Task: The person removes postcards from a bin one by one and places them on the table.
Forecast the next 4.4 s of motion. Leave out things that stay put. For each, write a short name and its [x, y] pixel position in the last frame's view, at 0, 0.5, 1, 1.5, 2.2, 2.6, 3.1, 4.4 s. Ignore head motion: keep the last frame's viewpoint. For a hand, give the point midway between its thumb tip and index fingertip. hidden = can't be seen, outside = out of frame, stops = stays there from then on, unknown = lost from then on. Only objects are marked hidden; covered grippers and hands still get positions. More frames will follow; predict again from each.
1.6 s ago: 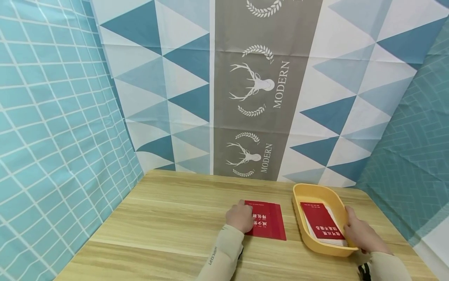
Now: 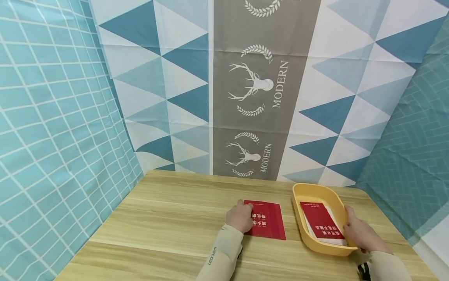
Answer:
red postcard with white text: [321, 220] [321, 220] [321, 220] [322, 216] [324, 219] [323, 218] [323, 216] [324, 205]
left hand: [247, 217] [266, 212] [327, 242] [321, 234] [321, 239] [321, 239] [325, 228] [311, 206]

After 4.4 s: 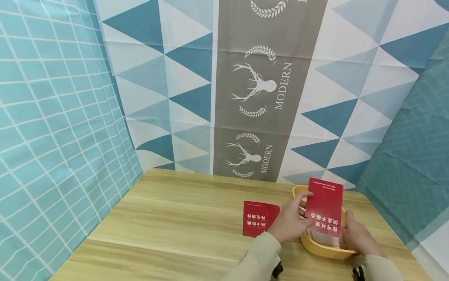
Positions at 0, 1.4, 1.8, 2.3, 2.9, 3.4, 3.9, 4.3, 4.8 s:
red postcard with white text: [324, 208] [247, 212] [248, 216] stops
left hand: [312, 209] [238, 207] [240, 211] [239, 214] [239, 218] stops

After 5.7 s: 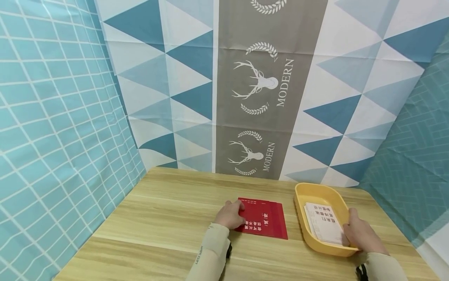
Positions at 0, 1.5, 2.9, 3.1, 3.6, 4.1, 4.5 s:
white postcard with bold red text: [325, 223] [328, 222] [329, 195] [312, 189] [266, 185] [246, 194] [239, 205]
left hand: [242, 217] [320, 238] [315, 208] [297, 205] [253, 186] [232, 190] [226, 199]

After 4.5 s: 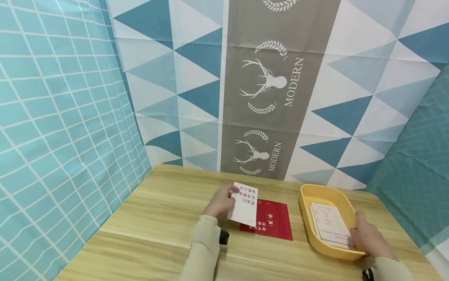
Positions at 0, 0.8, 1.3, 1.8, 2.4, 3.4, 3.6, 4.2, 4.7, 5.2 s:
white postcard with bold red text: [243, 205] [245, 212] [244, 212] [245, 213] stops
left hand: [232, 198] [233, 207] [234, 208] [236, 210] [235, 211] [234, 213] [234, 213] [234, 213] [234, 213] [260, 213]

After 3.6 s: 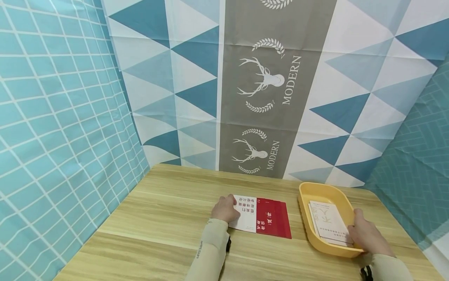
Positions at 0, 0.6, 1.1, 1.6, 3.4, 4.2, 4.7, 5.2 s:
white postcard with faint drawing: [329, 221] [329, 221] [329, 221] [329, 221] [330, 219] [330, 216] [333, 220] [340, 217]
left hand: [233, 212] [233, 213] [233, 212] [259, 211] [328, 238] [330, 234] [332, 231] [329, 227]

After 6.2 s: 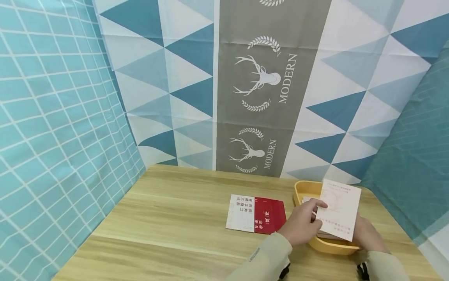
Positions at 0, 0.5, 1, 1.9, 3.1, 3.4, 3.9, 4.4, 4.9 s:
white postcard with faint drawing: [338, 210] [303, 194] [258, 183] [236, 190] [232, 207] [231, 209] stops
left hand: [322, 215] [290, 204] [245, 188] [222, 182] [221, 203] [221, 204] [220, 206] [220, 208] [219, 210]
right hand: [341, 215] [351, 220] stops

